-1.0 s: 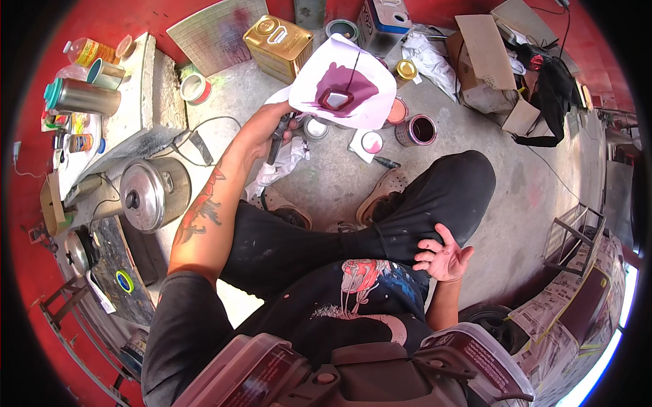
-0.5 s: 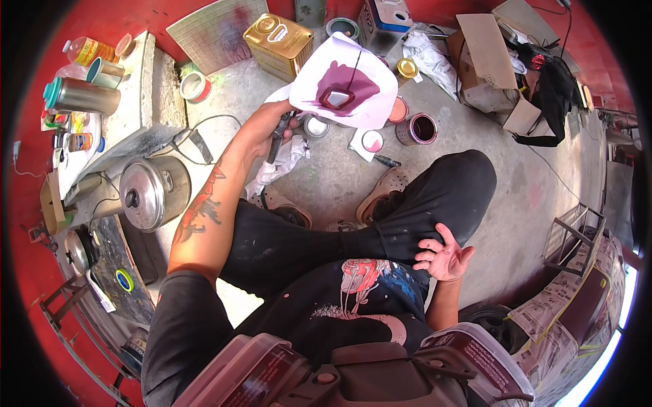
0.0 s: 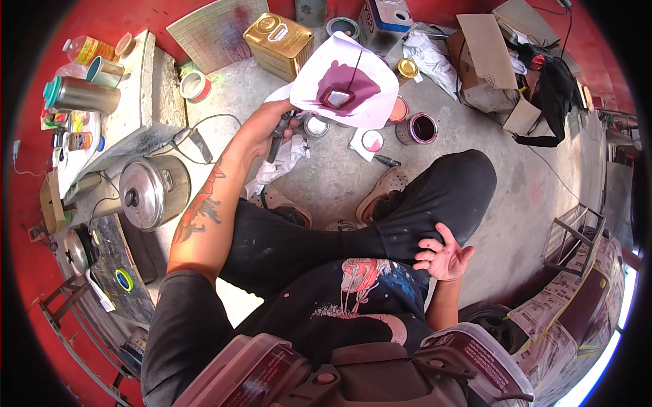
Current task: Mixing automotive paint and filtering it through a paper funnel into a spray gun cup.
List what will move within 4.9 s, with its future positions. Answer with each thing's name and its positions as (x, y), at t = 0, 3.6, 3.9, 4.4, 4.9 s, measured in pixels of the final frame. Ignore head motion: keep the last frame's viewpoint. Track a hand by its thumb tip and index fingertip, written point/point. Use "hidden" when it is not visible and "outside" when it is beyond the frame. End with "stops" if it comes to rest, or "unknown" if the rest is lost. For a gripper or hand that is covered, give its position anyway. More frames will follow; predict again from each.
spray gun with metal cup: (293, 116) (294, 116) (295, 116) (301, 120) (326, 112)
paint-stained paper funnel: (344, 84) (346, 84) (347, 85) (358, 98) (375, 90)
left hand: (297, 97)/(304, 109) (302, 95)/(308, 106) (302, 96)/(308, 106) (311, 105)/(311, 115) (319, 109)/(316, 118)

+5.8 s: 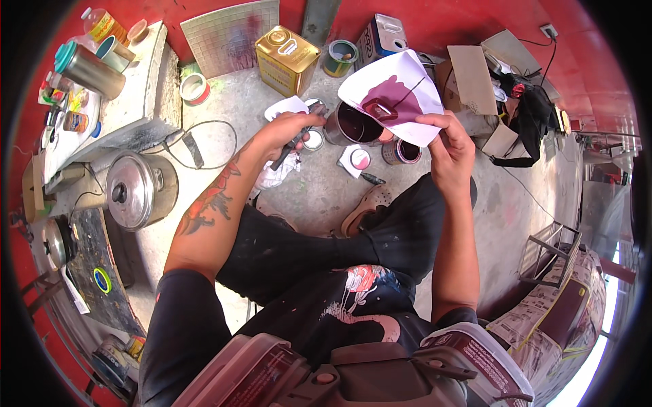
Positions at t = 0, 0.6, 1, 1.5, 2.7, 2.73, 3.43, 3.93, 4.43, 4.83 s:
spray gun with metal cup: (329, 121) (328, 121) (326, 121) (326, 121) (328, 118) (328, 118) (345, 122) (370, 122) (381, 130) (381, 131)
paint-stained paper funnel: (391, 99) (387, 100) (384, 101) (384, 101) (392, 95) (392, 94) (413, 108) (425, 114) (435, 125) (431, 128)
left hand: (323, 120)/(317, 128) (321, 118)/(316, 127) (319, 117)/(318, 126) (319, 116)/(317, 126) (318, 116)/(319, 123) (319, 116)/(319, 123) (339, 122)/(338, 128) (364, 121)/(357, 128) (377, 129)/(372, 132) (377, 129)/(372, 132)
right hand: (424, 128)/(420, 120) (418, 127)/(412, 120) (415, 127)/(410, 119) (413, 128)/(408, 119) (421, 126)/(414, 115) (421, 126)/(414, 115) (430, 140)/(424, 130) (431, 145)/(429, 137) (440, 155)/(438, 144) (434, 158)/(433, 147)

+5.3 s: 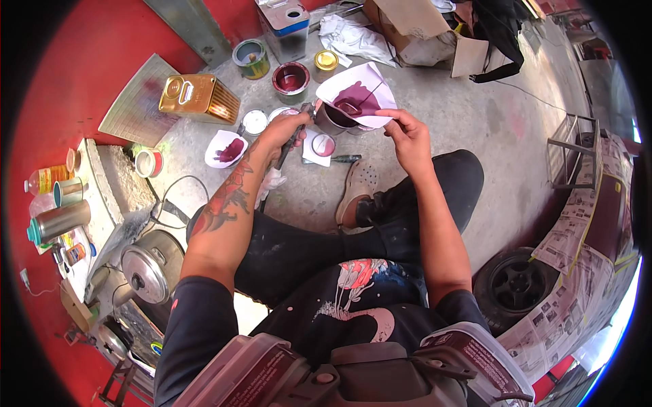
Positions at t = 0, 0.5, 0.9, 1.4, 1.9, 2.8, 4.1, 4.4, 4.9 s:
spray gun with metal cup: (317, 115) (305, 105) (240, 111) (192, 141) (168, 169) (195, 156) (179, 151) (183, 148) (204, 140)
paint-stained paper funnel: (357, 97) (392, 88) (369, 114) stops
long paint-coated stir stick: hidden hidden hidden (238, 134) (238, 134) hidden (252, 121) (287, 109) (343, 70)
left hand: (309, 120)/(308, 125) (294, 114)/(294, 120) (233, 117)/(237, 122) (184, 151)/(190, 154) (163, 179)/(170, 178) (183, 172)/(191, 165) (171, 163)/(179, 162) (174, 158)/(182, 159) (193, 154)/(202, 152)
right hand: (385, 122)/(377, 114) (408, 115)/(402, 108) (381, 134)/(379, 125) (352, 108)/(360, 91) (292, 119)/(298, 100) (287, 95)/(300, 57) (280, 94)/(275, 98) (340, 89)/(333, 89) (424, 72)/(409, 66)

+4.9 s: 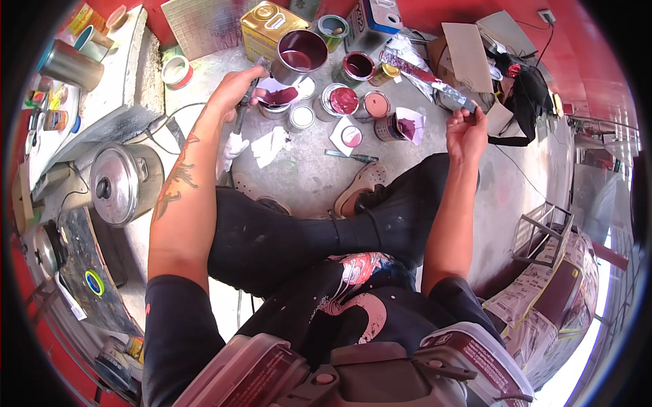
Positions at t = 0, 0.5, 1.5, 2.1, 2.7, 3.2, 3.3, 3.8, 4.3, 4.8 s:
spray gun with metal cup: (279, 67) (304, 83) (289, 73) (305, 79) (320, 92) (321, 87) (320, 86) (320, 87) (299, 67) (297, 66)
long paint-coated stir stick: (429, 79) (444, 88) (415, 70) (418, 75) (404, 84) (406, 87) (406, 86) (407, 90) (374, 64) (376, 65)
left hand: (264, 72)/(266, 78) (288, 83)/(289, 92) (280, 72)/(273, 84) (287, 80)/(285, 90) (306, 90)/(301, 100) (304, 84)/(305, 96) (304, 84)/(305, 96) (304, 85)/(305, 95) (284, 71)/(285, 78) (281, 71)/(281, 79)
right hand: (478, 110)/(471, 101) (512, 121)/(501, 109) (502, 100)/(486, 84) (481, 71)/(467, 56) (433, 49)/(418, 53) (417, 54)/(411, 60) (416, 54)/(410, 63) (412, 60)/(410, 69) (390, 36)/(394, 44) (385, 20)/(392, 29)

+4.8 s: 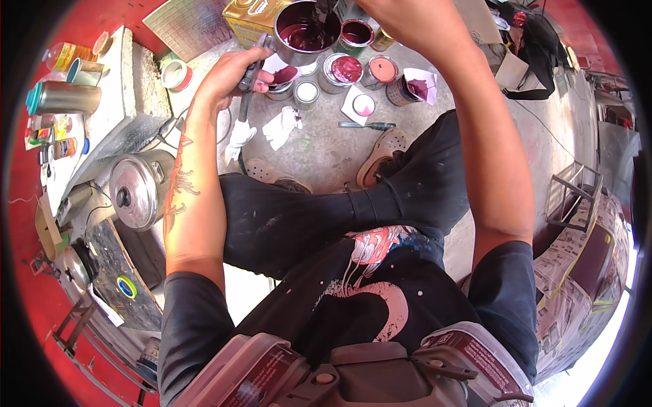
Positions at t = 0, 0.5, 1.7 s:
spray gun with metal cup: (283, 42) (286, 42) (299, 53)
long paint-coated stir stick: (325, 9) (328, 11) (344, 15)
left hand: (267, 50)/(271, 58) (269, 51)/(273, 60) (280, 60)/(285, 69)

